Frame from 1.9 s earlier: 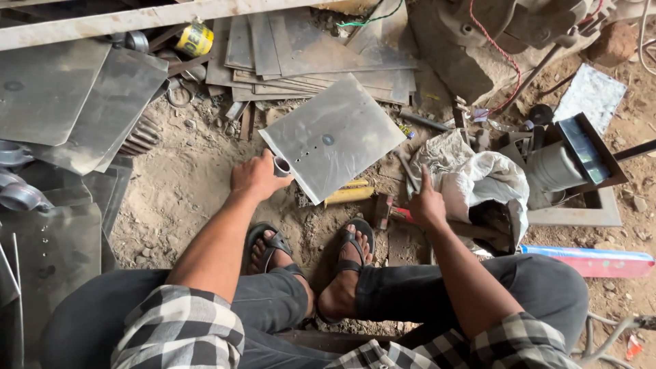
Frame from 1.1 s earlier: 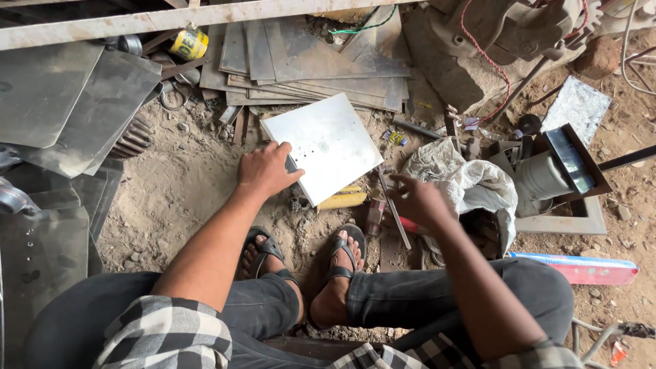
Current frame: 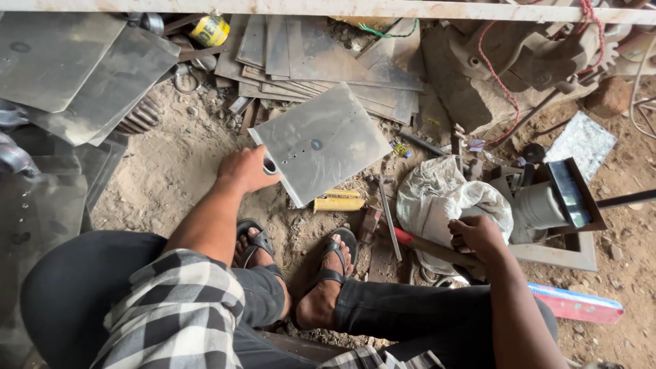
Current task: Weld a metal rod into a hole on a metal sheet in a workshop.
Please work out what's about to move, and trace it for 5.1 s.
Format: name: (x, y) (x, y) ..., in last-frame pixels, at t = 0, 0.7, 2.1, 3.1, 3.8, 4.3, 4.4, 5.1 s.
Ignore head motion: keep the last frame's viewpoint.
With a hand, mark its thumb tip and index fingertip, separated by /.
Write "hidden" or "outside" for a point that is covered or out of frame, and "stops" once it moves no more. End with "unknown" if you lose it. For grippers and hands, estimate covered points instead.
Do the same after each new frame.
square metal sheet with holes and ring socket: (319, 144) (323, 145) (313, 134) (334, 140) (334, 144) (333, 144) (332, 142) (330, 139)
left hand: (279, 180)/(264, 161) (296, 179)/(269, 153) (310, 208)/(310, 177) (320, 155)/(325, 143) (311, 171)/(312, 150) (309, 173)/(311, 151) (307, 171)/(308, 150) (309, 164)/(310, 143)
right hand: (452, 222)/(451, 229) (469, 241)/(468, 241) (454, 231)/(459, 223) (455, 251)/(456, 240) (470, 254)/(468, 248) (461, 246)/(462, 247) (459, 247)/(460, 248) (464, 220)/(467, 223)

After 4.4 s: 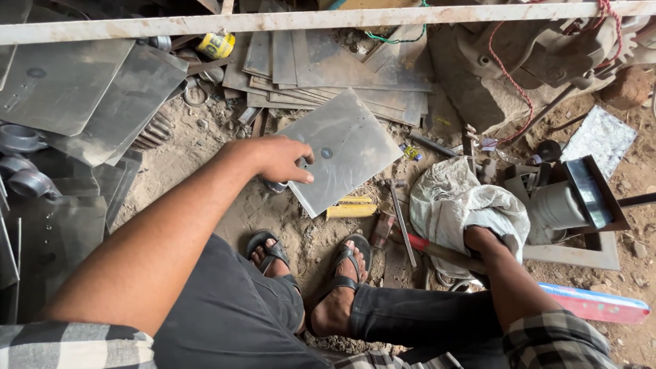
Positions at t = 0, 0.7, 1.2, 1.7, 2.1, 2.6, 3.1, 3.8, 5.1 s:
right hand: (467, 243)/(469, 244) (470, 217)/(473, 219) (457, 209)/(454, 206) (455, 204)/(453, 202) (458, 195)/(454, 193) (466, 210)/(466, 208) (470, 213)/(480, 210) (471, 212)/(475, 215) (407, 184)/(403, 182)

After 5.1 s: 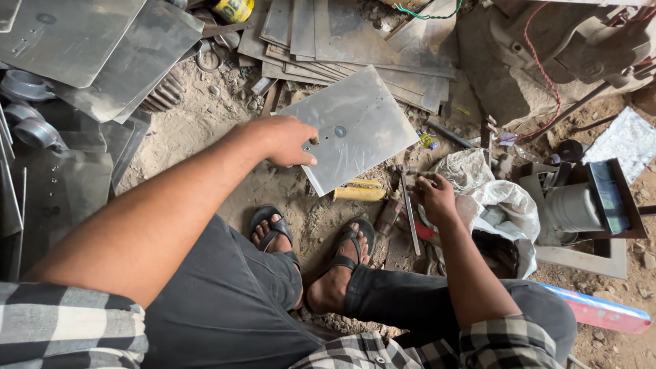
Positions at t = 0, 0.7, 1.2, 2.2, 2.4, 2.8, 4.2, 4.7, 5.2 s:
square metal sheet with holes and ring socket: (343, 130) (347, 138) (345, 136) (375, 188) (370, 183) (346, 163) (330, 147) stops
short metal rod: (423, 175) (410, 183) hidden hidden hidden hidden (340, 154) stops
left hand: (311, 164)/(313, 141) (298, 158)/(294, 148) (310, 158)/(304, 163) (355, 201)/(346, 165) (364, 179)/(333, 156) (315, 145)/(305, 154) (316, 134)/(303, 152) (320, 134)/(306, 153) (323, 136)/(308, 153)
right hand: (423, 178)/(418, 177) (407, 186)/(404, 178) (402, 195)/(394, 194) (396, 231)/(383, 224) (399, 228)/(391, 224) (385, 174)/(388, 156) (345, 158)/(345, 153) (345, 159)/(346, 156) (348, 158)/(345, 159)

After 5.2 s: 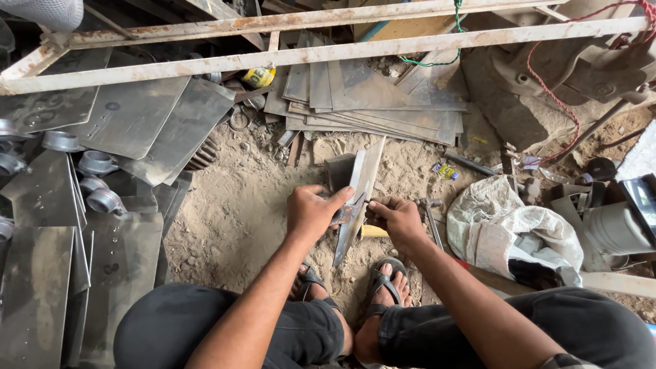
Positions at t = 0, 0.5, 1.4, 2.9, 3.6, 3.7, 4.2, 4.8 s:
square metal sheet with holes and ring socket: (359, 197) (409, 192) (405, 190) (362, 176) stops
small metal-handled hammer: (435, 232) (435, 232) (435, 232) (435, 232) (436, 225) (438, 224) (389, 187) (376, 184)
left hand: (351, 189)/(337, 206) (399, 234)/(375, 223) (347, 212)/(344, 217) (321, 204)/(322, 205) (322, 196)/(323, 198) (321, 197)/(322, 201) (322, 197)/(325, 198) (318, 200)/(324, 205)
right hand: (373, 203)/(370, 204) (455, 194)/(404, 206) (411, 227)/(388, 216) (395, 204)/(385, 208) (426, 253)/(435, 242) (438, 241)/(441, 236) (398, 220)/(393, 215) (379, 212)/(381, 202)

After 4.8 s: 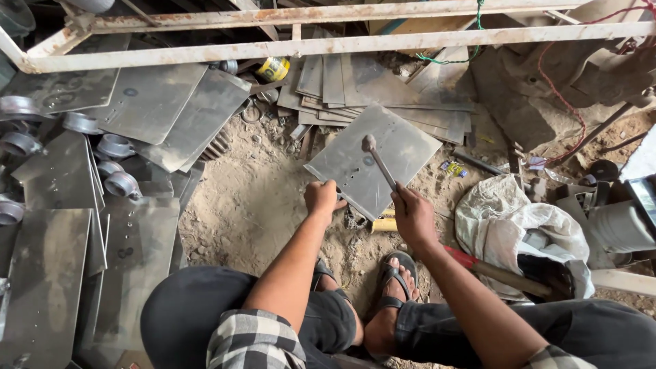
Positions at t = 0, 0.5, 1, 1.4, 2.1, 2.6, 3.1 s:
small metal-handled hammer: (385, 172) (389, 184) (416, 171) (472, 193) (461, 210) (462, 210) hidden
right hand: (394, 195)/(396, 185) (398, 202)/(397, 195) (423, 195)/(424, 193) (472, 212)/(477, 199) (446, 229)/(442, 228) (449, 233)/(447, 223) (430, 185)/(428, 182)

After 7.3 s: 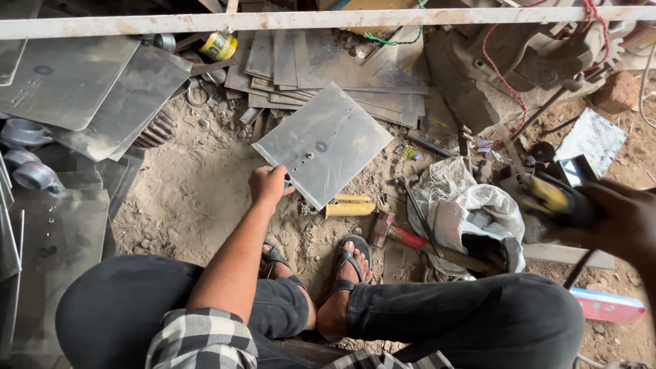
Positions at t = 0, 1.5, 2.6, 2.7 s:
yellow and black welding electrode holder: (559, 200) (370, 194) (375, 193) (376, 191)
right hand: (538, 225)/(559, 178) (357, 222)/(374, 201) stops

